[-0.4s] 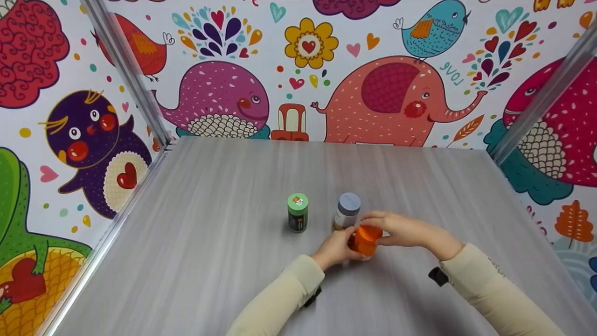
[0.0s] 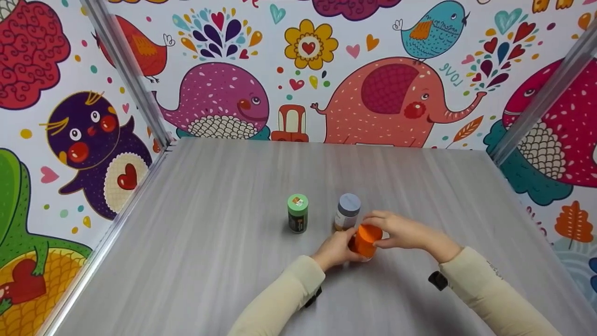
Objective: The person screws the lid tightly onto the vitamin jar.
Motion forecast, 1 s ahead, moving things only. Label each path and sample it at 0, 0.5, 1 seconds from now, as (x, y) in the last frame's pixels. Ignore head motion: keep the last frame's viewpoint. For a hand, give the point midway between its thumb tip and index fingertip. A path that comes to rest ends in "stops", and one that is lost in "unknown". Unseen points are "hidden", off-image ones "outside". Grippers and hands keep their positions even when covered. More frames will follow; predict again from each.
orange vitamin jar with lid: (367, 241) (368, 238) (385, 219)
left hand: (365, 251) (363, 247) (339, 244)
right hand: (366, 239) (368, 234) (386, 214)

